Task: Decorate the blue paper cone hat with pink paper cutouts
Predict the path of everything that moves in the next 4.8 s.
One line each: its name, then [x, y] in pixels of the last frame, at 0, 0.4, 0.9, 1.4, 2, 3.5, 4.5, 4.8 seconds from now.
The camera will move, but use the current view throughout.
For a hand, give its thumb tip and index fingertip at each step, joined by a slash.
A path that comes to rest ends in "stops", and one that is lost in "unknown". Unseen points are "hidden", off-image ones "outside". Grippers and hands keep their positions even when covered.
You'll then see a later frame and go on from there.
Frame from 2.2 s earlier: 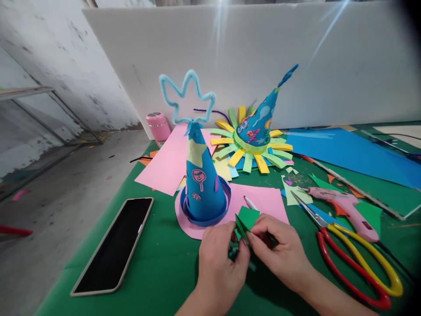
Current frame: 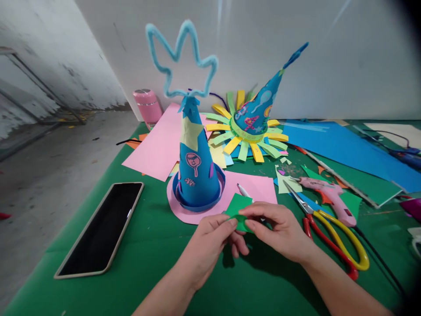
left hand: [240, 221]/[246, 232] [235, 221]/[243, 233] [235, 223]/[242, 234] [242, 227]/[247, 231] [241, 221]/[245, 234] [238, 216]/[248, 231] [239, 218]/[247, 226] [240, 226]/[241, 240]
right hand: [248, 224]/[238, 217] [251, 227]/[237, 224] [252, 229]/[235, 228] [251, 224]/[237, 221] [246, 225]/[235, 218] [249, 225]/[234, 220] [242, 212]/[242, 217] [241, 221]/[244, 227]

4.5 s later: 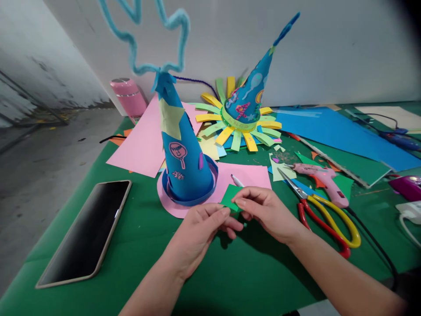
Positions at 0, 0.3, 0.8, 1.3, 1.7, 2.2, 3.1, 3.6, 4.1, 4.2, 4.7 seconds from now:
left hand: [232, 209]/[240, 216] [233, 217]/[235, 231] [231, 212]/[225, 223] [234, 214]/[230, 223] [233, 215]/[235, 224] [236, 216]/[236, 224] [232, 214]/[236, 226] [230, 209]/[232, 216] [234, 212]/[239, 217] [234, 213]/[237, 219] [234, 213]/[235, 222]
right hand: [234, 203]/[234, 208] [234, 212]/[237, 218] [232, 206]/[234, 212] [232, 209]/[237, 210] [230, 207]/[236, 208] [230, 207]/[237, 209] [231, 208]/[239, 211] [233, 198]/[231, 208] [234, 200]/[237, 207] [234, 201]/[237, 209] [233, 203]/[236, 213]

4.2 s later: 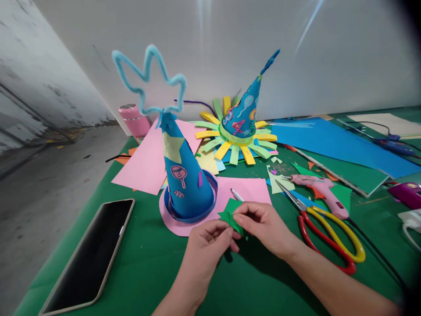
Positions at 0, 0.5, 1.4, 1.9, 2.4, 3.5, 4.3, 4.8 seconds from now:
left hand: [235, 230]/[238, 236] [235, 230]/[236, 239] [238, 236]/[241, 246] [232, 228]/[234, 237] [231, 225]/[228, 237] [229, 224]/[229, 234] [231, 225]/[234, 237] [225, 226]/[230, 240]
right hand: [234, 218]/[237, 226] [233, 220]/[236, 230] [232, 225]/[237, 235] [232, 218]/[236, 232] [232, 225]/[242, 236] [235, 223]/[238, 233] stops

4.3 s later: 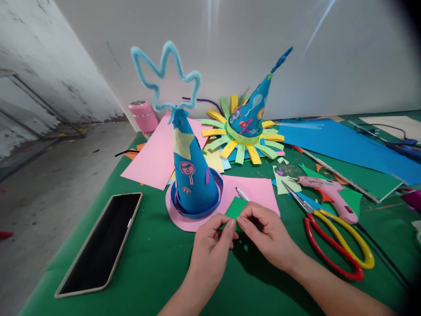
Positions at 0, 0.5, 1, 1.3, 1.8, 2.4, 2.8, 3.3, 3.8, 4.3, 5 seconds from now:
left hand: [236, 222]/[239, 234] [230, 223]/[235, 237] [238, 222]/[235, 228] [236, 221]/[234, 229] [238, 223]/[236, 231] [231, 220]/[238, 240] [235, 222]/[241, 240] [237, 225]/[239, 239] [234, 222]/[235, 229] [236, 221]/[235, 228] [228, 221]/[229, 236]
right hand: [239, 220]/[244, 230] [237, 219]/[243, 231] [241, 219]/[246, 232] [240, 217]/[246, 231] [240, 217]/[239, 225] [239, 221]/[235, 217] [242, 210]/[244, 222] [242, 212]/[247, 226] [242, 216]/[247, 230] [241, 214]/[243, 226] [242, 211]/[243, 221]

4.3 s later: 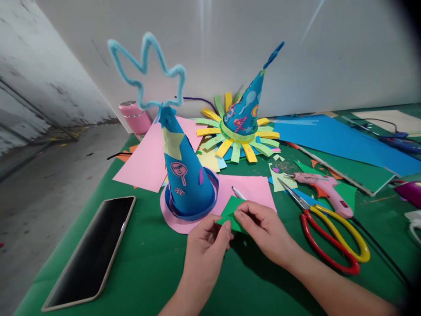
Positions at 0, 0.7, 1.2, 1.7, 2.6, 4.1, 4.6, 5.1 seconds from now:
small folded green paper: [232, 214] [230, 213] [230, 213] [230, 213] [239, 219] [238, 218] stops
left hand: [232, 222]/[231, 229] [223, 222]/[225, 237] [225, 227]/[223, 241] [226, 232]/[227, 238] [240, 248]/[242, 252] [242, 235]/[231, 230] [241, 234]/[233, 239] [240, 232]/[233, 240]
right hand: [236, 214]/[239, 226] [237, 211]/[238, 221] [236, 216]/[238, 228] [236, 218]/[237, 228] [242, 229]/[244, 236] [241, 220]/[247, 231] stops

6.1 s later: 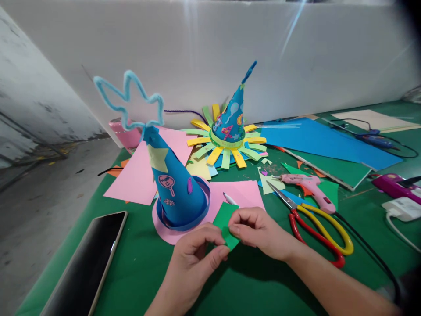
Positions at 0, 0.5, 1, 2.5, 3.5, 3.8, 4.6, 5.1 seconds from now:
left hand: [227, 249]/[226, 252] [226, 242]/[224, 248] [228, 241]/[226, 251] [228, 238]/[220, 251] [230, 239]/[220, 250] [229, 237]/[224, 246] [222, 230]/[220, 244] [221, 230]/[216, 244]
right hand: [229, 228]/[236, 238] [230, 228]/[235, 237] [230, 228]/[234, 238] [228, 225]/[233, 237] [226, 234]/[229, 237] [225, 229]/[231, 236] [222, 226]/[230, 238] [224, 221]/[232, 236]

